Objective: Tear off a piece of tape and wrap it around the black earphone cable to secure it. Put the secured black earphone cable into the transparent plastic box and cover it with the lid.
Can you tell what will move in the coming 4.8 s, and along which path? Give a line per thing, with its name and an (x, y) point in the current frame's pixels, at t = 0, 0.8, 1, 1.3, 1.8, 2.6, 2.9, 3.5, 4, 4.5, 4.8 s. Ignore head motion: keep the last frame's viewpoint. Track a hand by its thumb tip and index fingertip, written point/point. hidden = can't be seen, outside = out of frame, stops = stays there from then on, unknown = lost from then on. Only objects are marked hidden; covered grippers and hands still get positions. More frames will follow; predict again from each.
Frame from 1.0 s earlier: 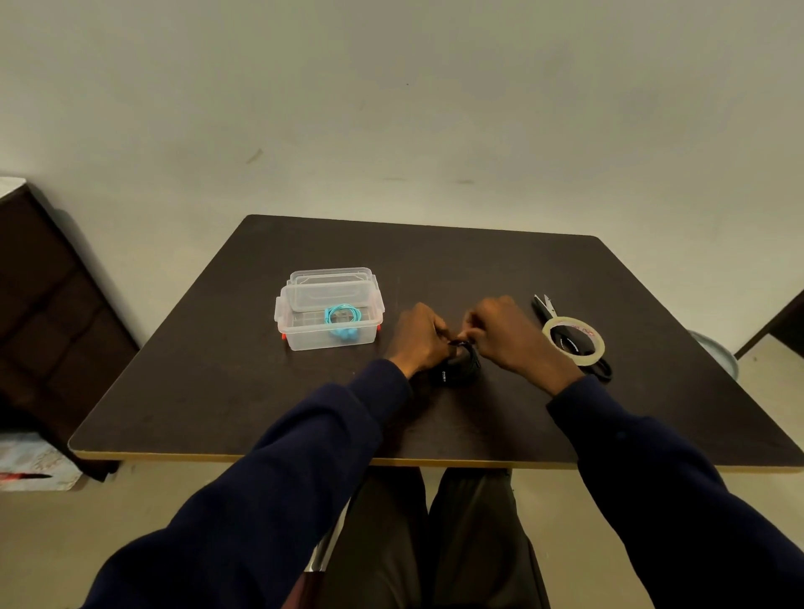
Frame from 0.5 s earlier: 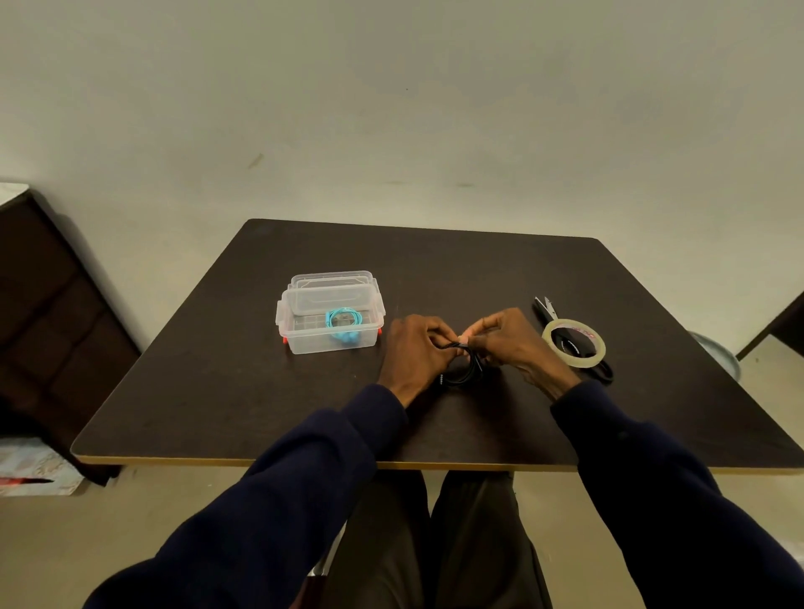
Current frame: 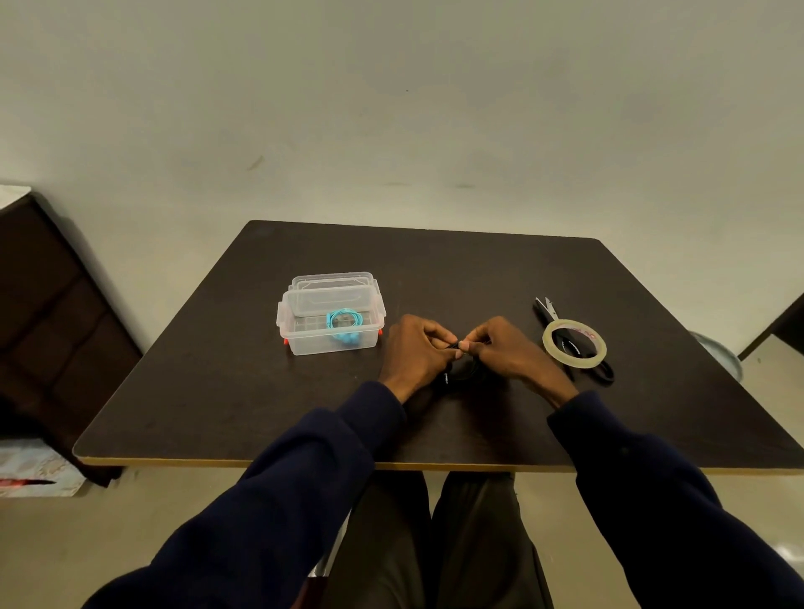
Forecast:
black earphone cable: (461, 368) (459, 366) (458, 366) (461, 366) (461, 365) (462, 367) (456, 361) (440, 323) (439, 312) (406, 338) (407, 346)
transparent plastic box: (330, 324) (330, 324) (330, 324) (330, 324) (330, 324) (330, 324) (330, 324) (342, 322) (422, 337) (428, 344) (427, 344)
left hand: (460, 354)/(455, 343) (447, 357)/(447, 347) (448, 358)/(446, 348) (446, 357)/(445, 349) (447, 359)/(446, 351) (411, 343)/(415, 336) (353, 335)/(347, 324) (294, 310)/(300, 309) (373, 325)/(378, 319) (382, 332)/(384, 325) (381, 332)/(383, 326)
right hand: (460, 343)/(459, 356) (460, 353)/(457, 346) (457, 356)/(448, 348) (465, 348)/(458, 340) (465, 350)/(459, 340) (466, 349)/(462, 345) (461, 341)/(460, 336) (446, 301)/(447, 295) (444, 286)/(445, 282) (403, 315)/(403, 313) (404, 333)/(409, 322)

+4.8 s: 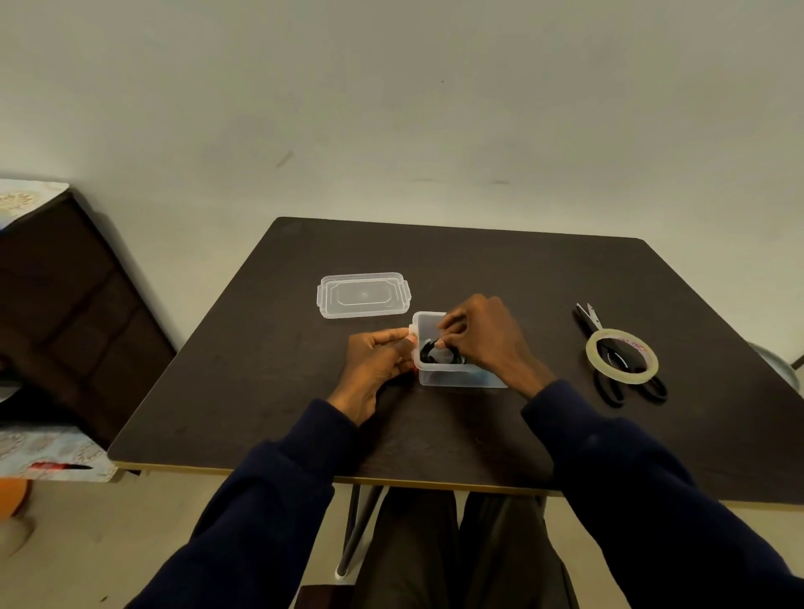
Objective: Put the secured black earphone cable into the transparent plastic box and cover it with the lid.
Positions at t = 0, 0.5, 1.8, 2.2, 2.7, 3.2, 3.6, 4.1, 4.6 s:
transparent plastic lid: (363, 295) (363, 295) (363, 295) (372, 294) (435, 282) (464, 276) (466, 332) (467, 340) (467, 341)
left hand: (414, 341)/(416, 334) (415, 342)/(418, 335) (338, 305)/(331, 302) (332, 302)/(329, 310) (392, 288)/(390, 281) (413, 290)/(411, 276) (412, 316)/(418, 302) (415, 322)/(416, 313) (417, 330)/(418, 323)
right hand: (438, 341)/(443, 328) (467, 362)/(452, 336) (498, 320)/(497, 315) (514, 320)/(520, 315) (516, 303)/(523, 302) (519, 283)/(516, 271) (530, 326)/(514, 316) (515, 334)/(520, 321) (518, 336)/(523, 322)

